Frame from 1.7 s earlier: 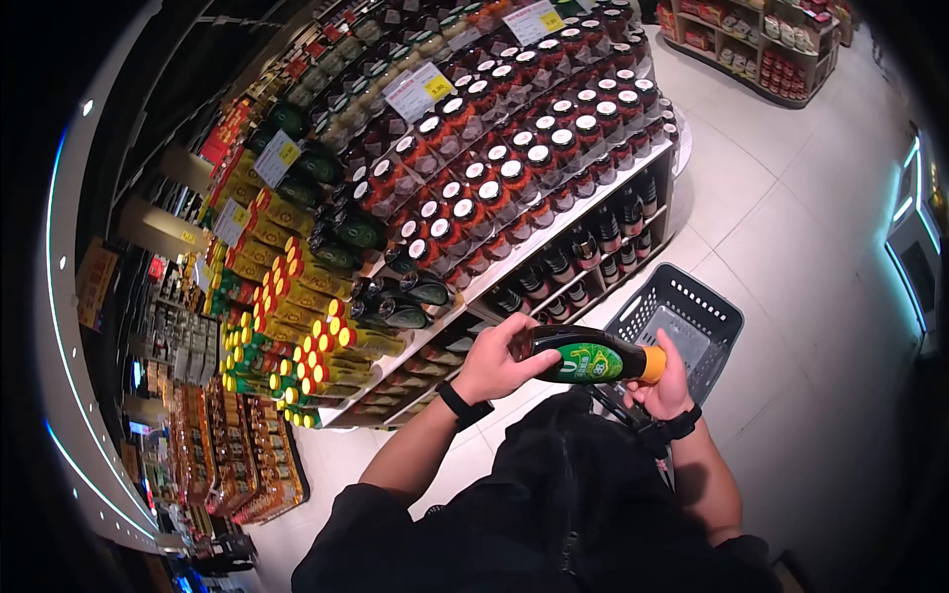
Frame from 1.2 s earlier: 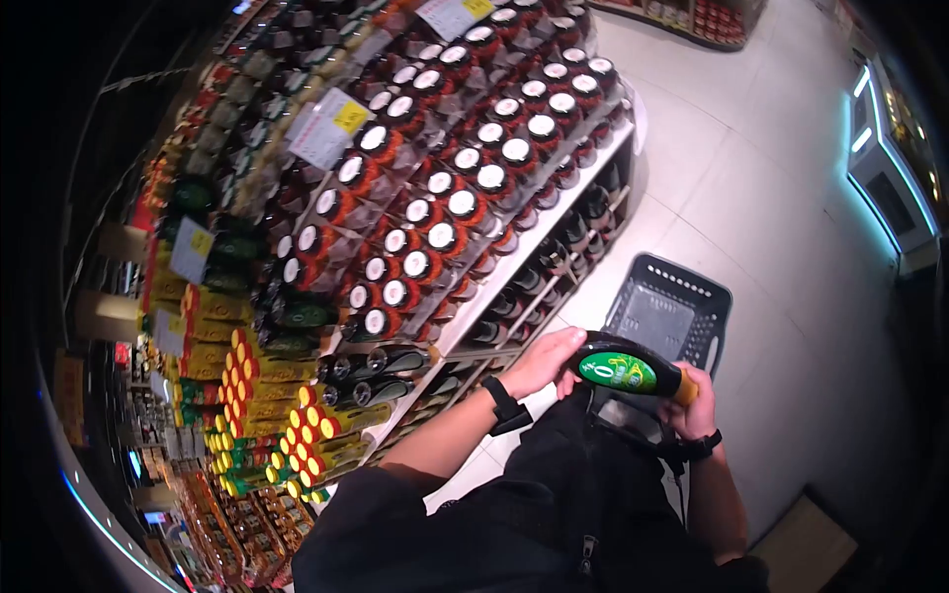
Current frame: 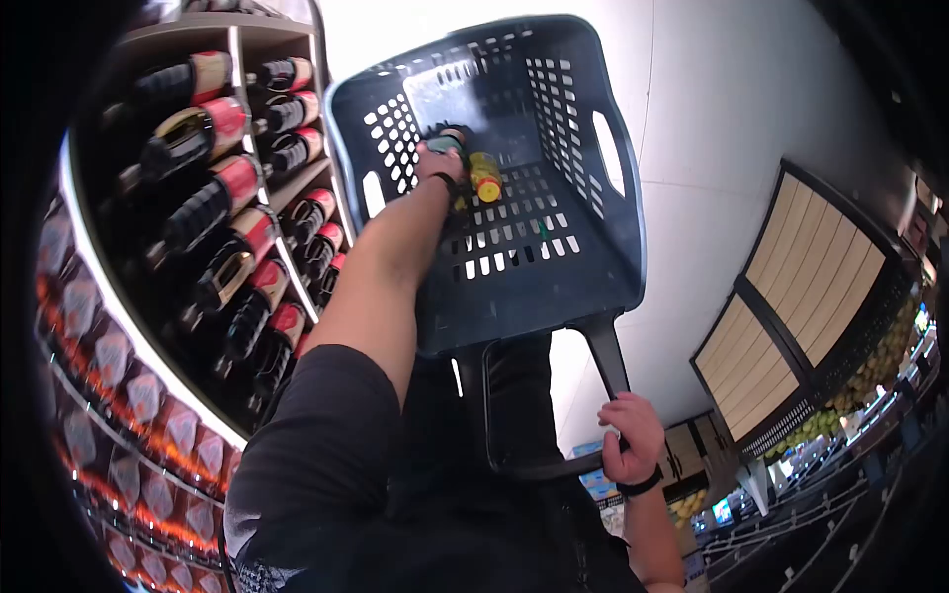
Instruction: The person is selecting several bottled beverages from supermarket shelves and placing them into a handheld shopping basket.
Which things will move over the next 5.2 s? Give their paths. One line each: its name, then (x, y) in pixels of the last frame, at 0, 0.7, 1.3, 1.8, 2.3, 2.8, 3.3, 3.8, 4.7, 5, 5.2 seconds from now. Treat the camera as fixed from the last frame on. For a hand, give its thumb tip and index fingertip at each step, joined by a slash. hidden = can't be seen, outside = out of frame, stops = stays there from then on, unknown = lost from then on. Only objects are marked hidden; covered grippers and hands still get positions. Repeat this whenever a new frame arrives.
gray wheeled shopping basket: (489, 193) (497, 207) (490, 241) (489, 255) (481, 223) (484, 126) (511, 6) outside hidden hidden hidden
dark squeeze bottle with green label and orange cap: (446, 145) (453, 165) outside stops
left hand: (454, 148)/(425, 140) (448, 169)/(438, 179) (449, 501)/(447, 487) (515, 539)/(489, 509) (513, 536)/(492, 509) (420, 556)/(380, 515) (391, 487)/(372, 403) unknown
right hand: (614, 428)/(606, 414) (622, 424)/(617, 413) (550, 569)/(559, 541) (552, 572)/(572, 538) (557, 570)/(578, 535) (487, 584)/(522, 533) (517, 555)/(609, 459) unknown

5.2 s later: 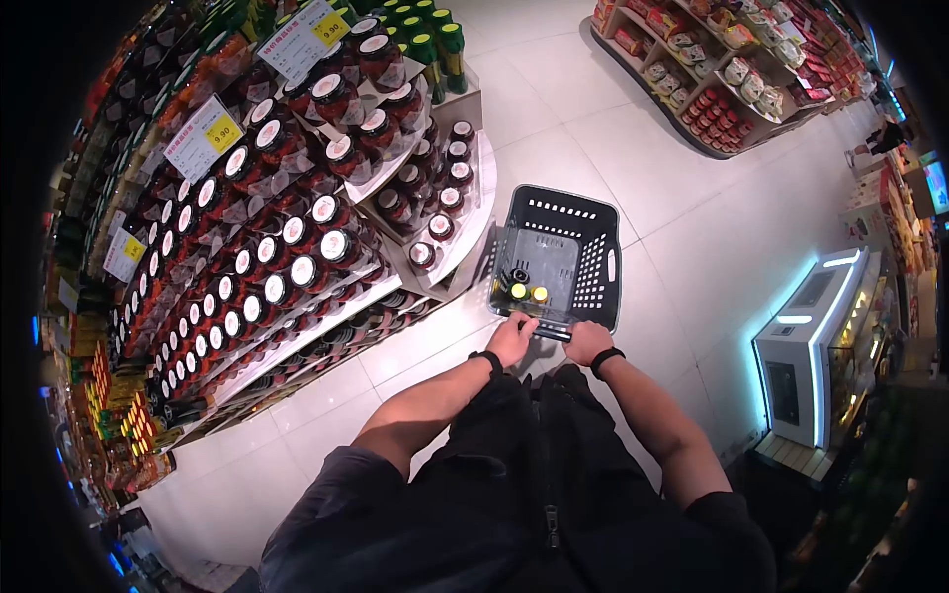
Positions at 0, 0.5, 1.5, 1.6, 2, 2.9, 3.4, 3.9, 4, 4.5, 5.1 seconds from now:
gray wheeled shopping basket: (558, 261) (568, 218) (583, 210) (581, 206) (572, 186) (572, 112) (556, 89) (537, 66) (531, 60) (523, 44) (516, 25)
left hand: (534, 317)/(526, 318) (578, 248)/(569, 253) (608, 246)/(602, 240) (601, 243)/(601, 236) (576, 217)/(582, 215) (592, 111)/(590, 118) (572, 81)/(573, 88) (543, 50)/(545, 55) (538, 45)/(541, 51) (527, 20)/(524, 26) outside
right hand: (567, 342)/(569, 334) (615, 270)/(615, 267) (656, 249)/(652, 248) (651, 243)/(647, 242) (624, 218)/(622, 218) (633, 99)/(630, 102) (609, 67)/(607, 70) (574, 42)/(573, 45) (569, 38)/(568, 40) (558, 12)/(557, 15) outside

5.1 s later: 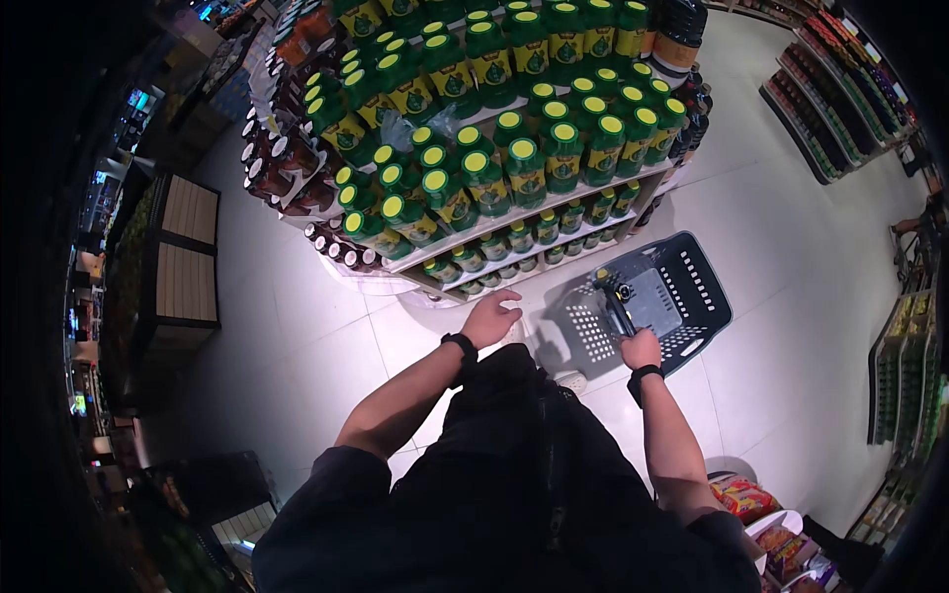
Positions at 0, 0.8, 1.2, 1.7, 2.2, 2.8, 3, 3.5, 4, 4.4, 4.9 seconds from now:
gray wheeled shopping basket: (660, 304) (692, 272) stops
green bottle with yellow label: (449, 200) (449, 200) (521, 177) (514, 161) (631, 269) (672, 285) (694, 281) (743, 277) (756, 238) (759, 200) (722, 225)
left hand: (520, 309)/(519, 296) (541, 123)/(535, 99) (541, 144)/(536, 114) (570, 130)/(552, 96) (708, 279)/(711, 217) (710, 288)/(692, 220) (732, 283)/(715, 218) (779, 272)/(772, 231) (765, 217)/(765, 202) (761, 213)/(754, 204) (718, 234)/(713, 223)
right hand: (623, 334)/(632, 335) (674, 278)/(679, 279) (681, 284)/(687, 288) (701, 274)/(709, 269) (751, 222)/(725, 236) (791, 281)/(774, 250) (802, 281)/(786, 253) (791, 259)/(775, 254) (768, 253)/(757, 248) (747, 255)/(746, 259) (722, 261)/(725, 258)

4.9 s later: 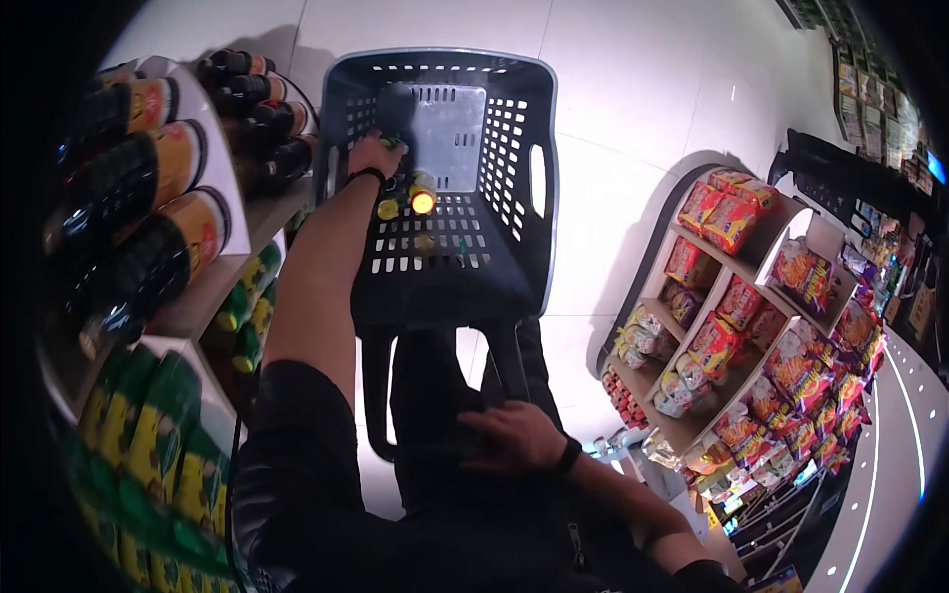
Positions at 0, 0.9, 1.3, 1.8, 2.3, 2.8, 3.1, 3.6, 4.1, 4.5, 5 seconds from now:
gray wheeled shopping basket: (442, 190) (448, 188) (439, 212) (421, 144) (404, 41) outside outside outside outside outside outside
green bottle with yellow label: (393, 144) (294, 60) stops
left hand: (405, 145)/(382, 130) (409, 189)/(394, 190) (426, 365)/(408, 345) (424, 503)/(341, 469) (421, 265)/(296, 269) (352, 31)/(269, 91) outside/(207, 23) unknown
right hand: (473, 450)/(469, 404) (471, 458)/(466, 419) (466, 511)/(475, 480) (498, 506)/(519, 458) (623, 393)/(607, 280) (514, 43)/(554, 24) outside unknown

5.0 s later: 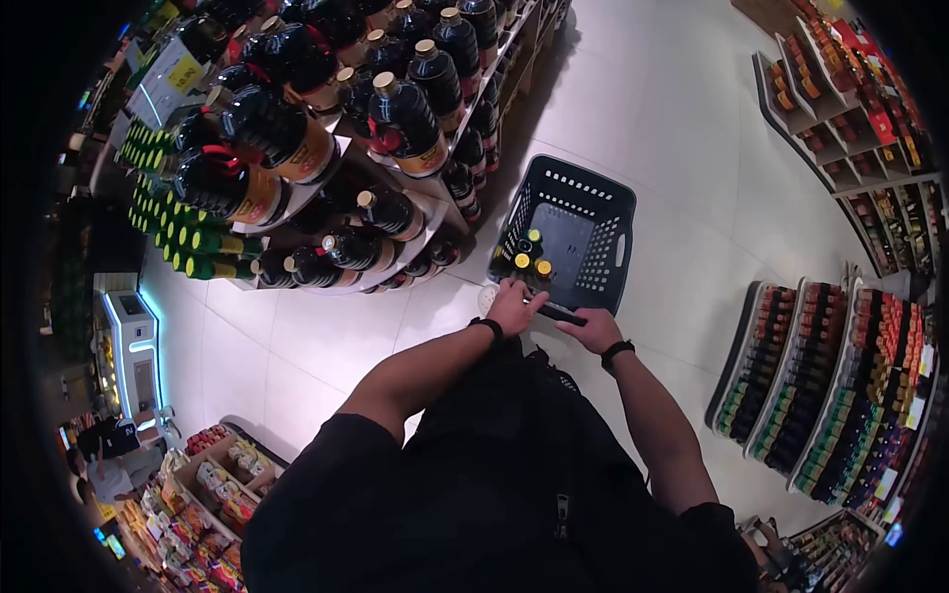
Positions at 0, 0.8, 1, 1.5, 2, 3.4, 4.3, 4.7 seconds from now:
gray wheeled shopping basket: (565, 240) (574, 193) (585, 180) (604, 164) (589, 142) (592, 144) (592, 125) (592, 125)
large dark bottle with red label and gold handle: (458, 47) (458, 47) (458, 47) (458, 47) (458, 47) (481, 44) (486, 6) (554, 51)
left hand: (543, 293)/(525, 292) (565, 205)/(561, 207) (593, 179)/(590, 181) (612, 160)/(610, 163) (589, 131)/(585, 136) outside outside outside
right hand: (559, 321)/(574, 321) (609, 230)/(623, 234) (638, 205)/(648, 209) (653, 179)/(663, 183) (612, 144)/(623, 150) (645, 150)/(639, 150) (667, 72)/(663, 78) (701, 8)/(671, 12)

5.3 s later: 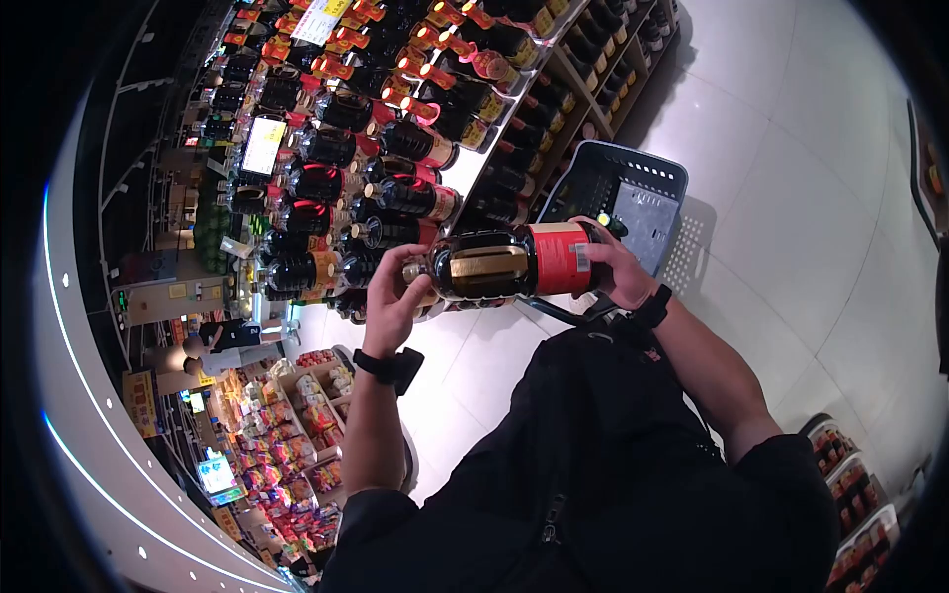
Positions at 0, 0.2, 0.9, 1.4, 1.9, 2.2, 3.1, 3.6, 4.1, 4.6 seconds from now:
gray wheeled shopping basket: (623, 212) (623, 212) (623, 212) (623, 212) (623, 212) (623, 212) (623, 212) (623, 212) (609, 225) (608, 204)
large dark bottle with red label and gold handle: (507, 262) (523, 268) (533, 268) (550, 254) (604, 198) (629, 173) (621, 185) (611, 204) stops
left hand: (429, 273)/(424, 247) (437, 277)/(435, 253) (439, 258)/(455, 274) (465, 232)/(480, 225) (591, 171)/(588, 166) (628, 156)/(622, 153) (618, 178)/(607, 172) (575, 237)/(573, 234) (551, 313)/(547, 309) (616, 287)/(610, 286)
right hand: (589, 242)/(566, 223) (601, 273)/(590, 216) (581, 275)/(577, 215) (577, 257)/(572, 203) (663, 210)/(654, 198) (749, 205)/(746, 203) (753, 238)/(751, 241) (722, 282)/(719, 280) (742, 356)/(740, 354) (820, 335)/(816, 335)

